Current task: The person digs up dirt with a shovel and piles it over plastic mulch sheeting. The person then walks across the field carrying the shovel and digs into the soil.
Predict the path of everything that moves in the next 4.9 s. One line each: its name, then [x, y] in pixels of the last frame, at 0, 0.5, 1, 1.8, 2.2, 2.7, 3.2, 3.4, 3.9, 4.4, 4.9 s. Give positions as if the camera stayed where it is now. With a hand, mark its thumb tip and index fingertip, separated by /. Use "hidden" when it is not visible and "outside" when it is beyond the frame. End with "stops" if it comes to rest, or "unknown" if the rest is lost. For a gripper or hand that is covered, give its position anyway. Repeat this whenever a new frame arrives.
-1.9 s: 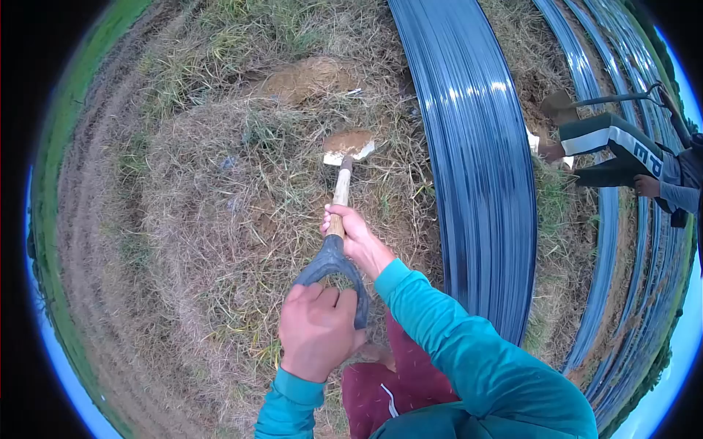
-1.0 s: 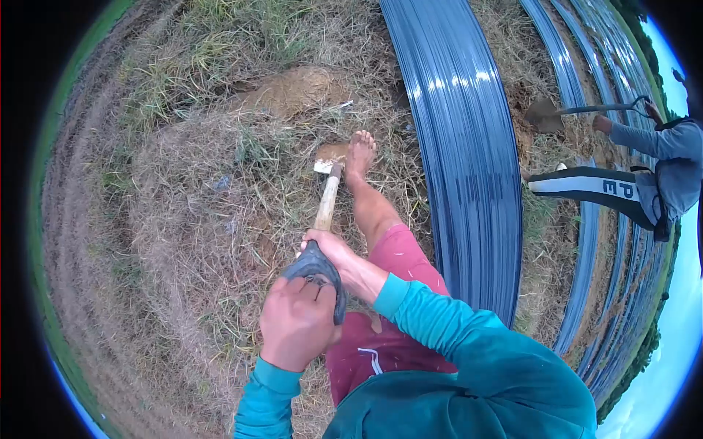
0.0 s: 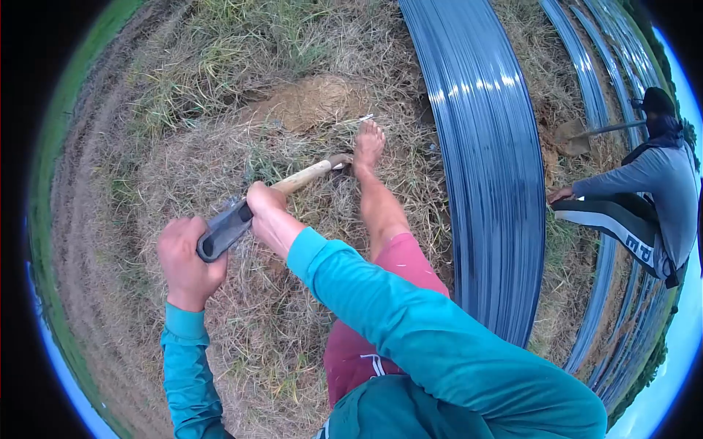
wooden-shafted shovel with black D-grip: [288, 185] [347, 152] [304, 110] [342, 211] [447, 291] [405, 351] [383, 410] [361, 395] [338, 360] [315, 351] [335, 347]
left hand: [221, 244]/[208, 243] [349, 248]/[342, 231] [164, 176]/[150, 150] [229, 352]/[208, 335] unknown
right hand: [258, 189]/[258, 196] [324, 184]/[324, 189] [285, 163]/[287, 164] [314, 226]/[315, 229] [355, 297]/[350, 298] [371, 336]/[355, 341] [338, 381]/[328, 387] [322, 371]/[317, 375] [321, 360]/[318, 363] [295, 356]/[295, 359] [328, 358]/[329, 360]

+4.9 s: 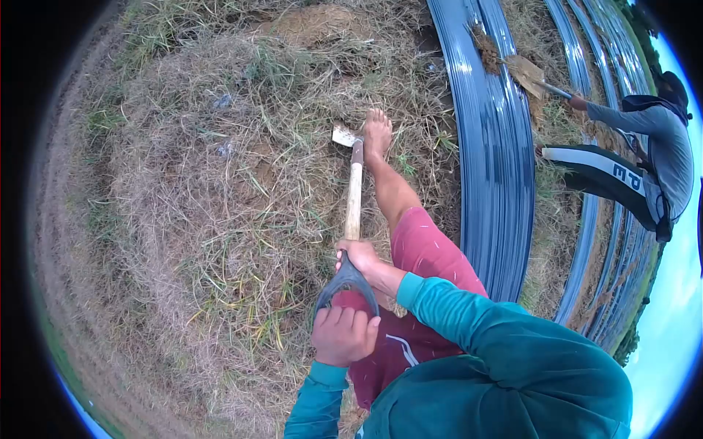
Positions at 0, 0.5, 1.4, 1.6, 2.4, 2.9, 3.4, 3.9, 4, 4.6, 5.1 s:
wooden-shafted shovel with black D-grip: [354, 211] [356, 187] [359, 208] [365, 208] [369, 152] [368, 148] [349, 145] [406, 112] [423, 87] [497, 6] [397, 229]
left hand: [373, 319]/[358, 327] [371, 305]/[363, 314] [347, 321]/[363, 317] [348, 321]/[364, 320] [357, 264]/[365, 265] [339, 248]/[356, 246] [336, 251]/[338, 261] [359, 260]/[355, 264] [355, 242]/[348, 245] [569, 102]/[586, 97] outside
right hand: [337, 245]/[338, 248] [339, 237]/[343, 241] [357, 228]/[368, 215] [366, 228]/[378, 216] [365, 164]/[366, 165] [364, 140]/[367, 143] [343, 134]/[345, 133] [395, 91]/[399, 91] [414, 60]/[419, 62] [461, 1]/[466, 8] [379, 255]/[381, 256]

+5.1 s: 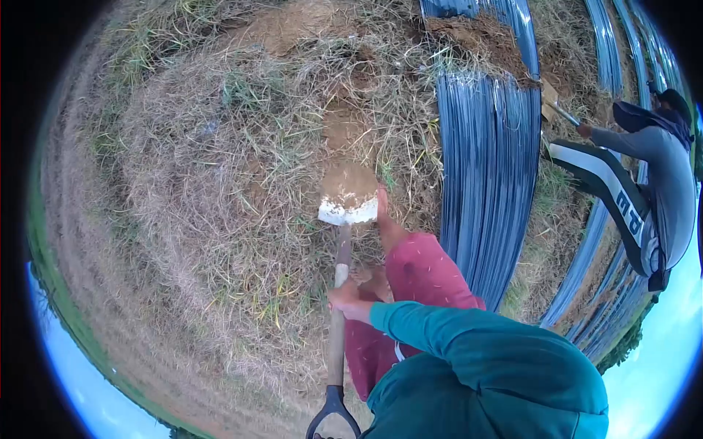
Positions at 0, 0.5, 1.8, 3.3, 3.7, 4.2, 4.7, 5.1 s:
wooden-shafted shovel with black D-grip: [341, 280] [342, 288] [307, 284] [357, 298] [357, 291] [357, 281] [353, 232] [338, 213]
left hand: [307, 430]/[319, 434] [311, 432]/[295, 432] [280, 383]/[274, 387] [335, 380]/[349, 378] [342, 367]/[353, 368] [345, 357]/[352, 361] [343, 321]/[349, 324] [316, 312]/[325, 311]
right hand: [333, 290]/[336, 289] [329, 298]/[329, 301] [307, 268]/[308, 268] [351, 316]/[361, 307] [353, 309]/[365, 299] [352, 284]/[363, 273] [350, 239]/[354, 236] [333, 217]/[339, 215]

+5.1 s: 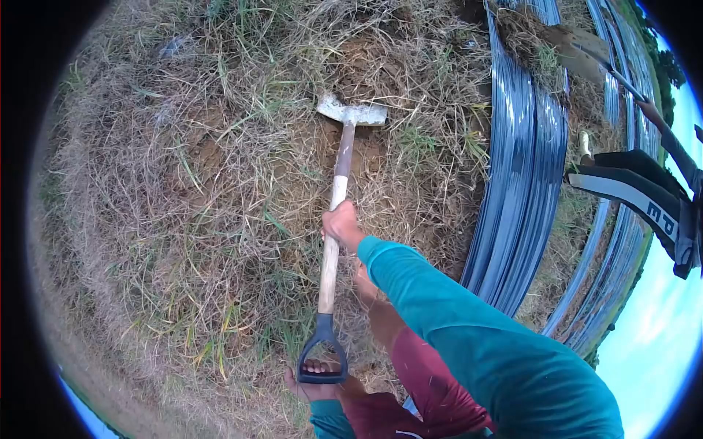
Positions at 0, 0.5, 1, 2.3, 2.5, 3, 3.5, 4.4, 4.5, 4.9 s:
wooden-shafted shovel with black D-grip: [336, 209] [348, 206] [594, 129] hidden hidden hidden hidden hidden hidden hidden
left hand: [287, 370]/[304, 371] [285, 382]/[301, 377] [566, 378]/[542, 396] unknown
right hand: [324, 216]/[334, 214] [338, 201]/[342, 197] [533, 56]/[536, 63] [673, 159]/[672, 157] [633, 195]/[630, 192] unknown

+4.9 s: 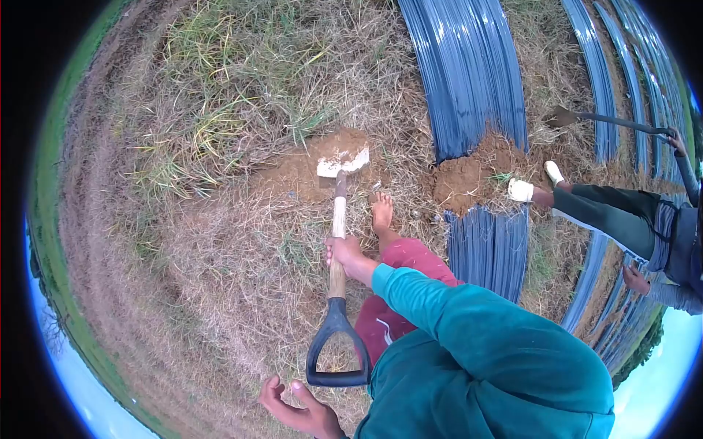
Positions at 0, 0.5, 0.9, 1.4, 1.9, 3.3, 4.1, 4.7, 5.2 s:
wooden-shafted shovel with black D-grip: [338, 233] [327, 264] [310, 262] [311, 198] [328, 210] [343, 172] [343, 218] [405, 356] [379, 369]
left hand: [296, 380]/[283, 375] [326, 362]/[322, 371] [297, 354]/[292, 361] [311, 285]/[306, 291] [322, 295]/[320, 298] [332, 273]/[341, 266] [289, 346]/[297, 345] outside [344, 392]/[333, 401]
right hand: [326, 243]/[327, 244] [315, 246]/[316, 245] [299, 252]/[299, 253] [308, 205]/[309, 207] [330, 229]/[335, 230] [335, 163]/[339, 166] [332, 220]/[337, 218] [414, 279]/[401, 282] [483, 344]/[482, 346]

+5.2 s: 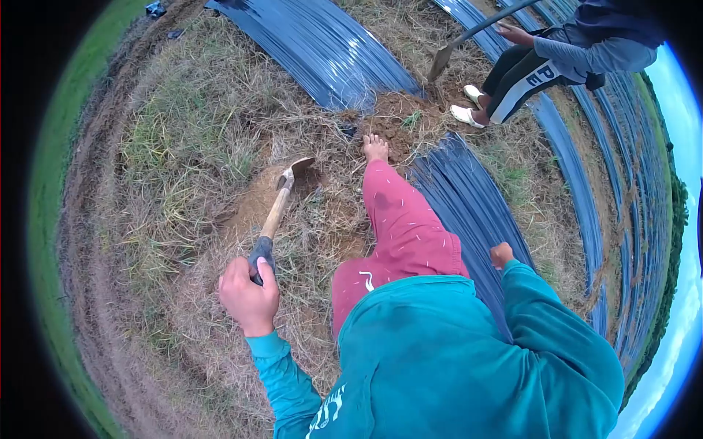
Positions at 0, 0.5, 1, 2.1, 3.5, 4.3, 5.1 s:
wooden-shafted shovel with black D-grip: [275, 214] [267, 216] [201, 153] [156, 10] [148, 4] [160, 27] [155, 86]
left hand: [259, 262]/[253, 280] [282, 277]/[270, 291] [151, 200]/[154, 220] [140, 24]/[132, 32] unknown
right hand: [487, 256]/[490, 261] [434, 193]/[432, 197] [361, 127]/[367, 130] [234, 19]/[237, 22] [162, 23]/[163, 26] [155, 28]/[155, 29] [158, 58]/[158, 59]

